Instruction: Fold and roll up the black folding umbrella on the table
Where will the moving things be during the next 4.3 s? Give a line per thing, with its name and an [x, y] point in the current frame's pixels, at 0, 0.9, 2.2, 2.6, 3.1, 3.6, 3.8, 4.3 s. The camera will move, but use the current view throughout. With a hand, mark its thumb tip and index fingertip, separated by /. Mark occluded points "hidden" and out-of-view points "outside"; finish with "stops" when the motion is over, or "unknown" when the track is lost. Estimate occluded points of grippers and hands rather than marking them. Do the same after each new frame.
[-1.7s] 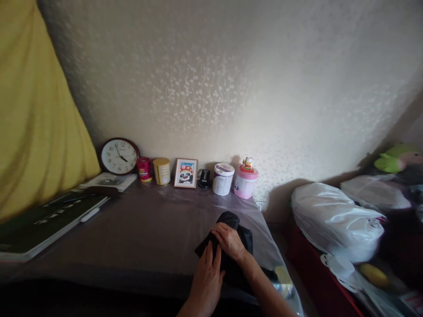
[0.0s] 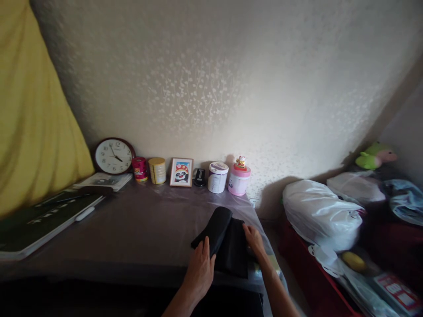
left hand: [211, 255]/[208, 238] [211, 254]/[208, 238] [211, 253]/[207, 238] [212, 255]/[206, 238] [211, 260]/[207, 237] [209, 263]/[208, 239] [210, 262]/[209, 247] [215, 262]/[218, 243]

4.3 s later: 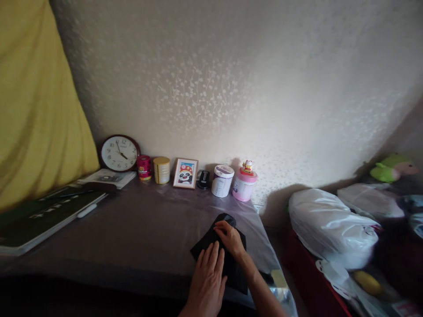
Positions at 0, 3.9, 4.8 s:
right hand: [218, 229]/[215, 226] [209, 224]/[209, 224] [215, 224]/[209, 221]

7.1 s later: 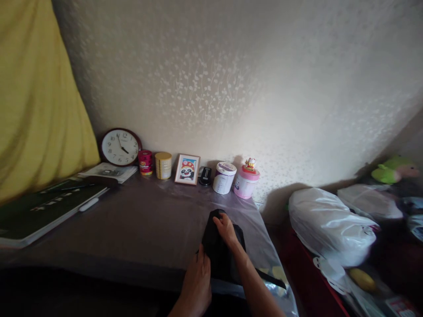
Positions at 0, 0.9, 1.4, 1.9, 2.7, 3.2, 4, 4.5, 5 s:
left hand: [200, 282]/[208, 252] [202, 271]/[211, 248] [198, 285]/[209, 246] [197, 284]/[209, 246] [196, 284]/[209, 246] [197, 284]/[209, 253] [212, 268]/[221, 251] [210, 266]/[213, 247] [198, 269]/[209, 244]
right hand: [215, 217]/[216, 214] [212, 236]/[205, 234] [218, 211]/[214, 212] [247, 232]/[244, 241] [238, 226]/[237, 236] [220, 214]/[219, 214] [210, 225]/[206, 226] [209, 227]/[204, 227] [212, 224]/[205, 226]

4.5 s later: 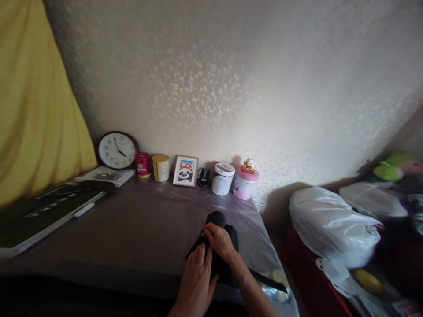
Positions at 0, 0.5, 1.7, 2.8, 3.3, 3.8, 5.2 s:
left hand: [208, 272]/[211, 251] [196, 274]/[207, 248] [195, 280]/[201, 243] [195, 285]/[203, 246] [195, 284]/[200, 253] [198, 278]/[205, 252] [194, 279]/[201, 248]
right hand: [207, 230]/[202, 230] [210, 226]/[203, 229] [241, 230]/[236, 239] [222, 216]/[221, 217] [210, 222]/[207, 222] [201, 233]/[199, 231] [239, 230]/[235, 236]

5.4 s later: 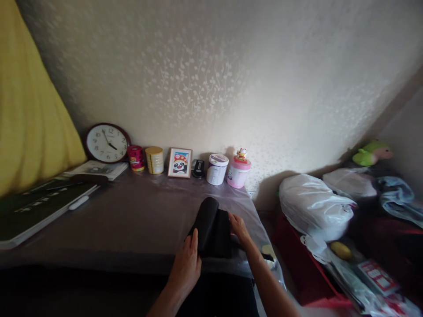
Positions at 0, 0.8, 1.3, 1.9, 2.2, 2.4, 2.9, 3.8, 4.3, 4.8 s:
right hand: [229, 213]/[226, 220] [209, 206]/[210, 202] [201, 208]/[200, 205] [201, 227]/[196, 220] [204, 207]/[198, 205] [209, 199]/[204, 198] [225, 209]/[222, 212] [214, 214]/[212, 210] [210, 217]/[204, 214] [202, 212]/[198, 214]

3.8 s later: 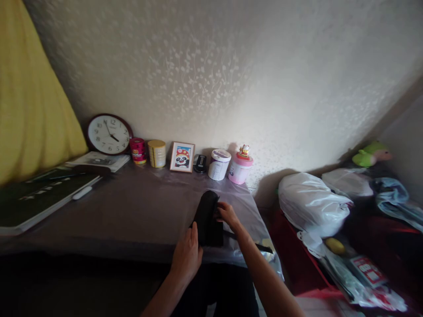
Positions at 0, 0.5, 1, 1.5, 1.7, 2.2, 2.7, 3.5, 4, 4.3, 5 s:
right hand: [217, 208]/[214, 204] [213, 210]/[207, 208] [205, 206]/[201, 207] [203, 208]/[197, 209] [201, 219]/[195, 212] [210, 193]/[206, 191] [221, 200]/[217, 204] [217, 211]/[211, 209] [216, 210]/[211, 207] [215, 209]/[210, 206] [205, 207]/[204, 203]

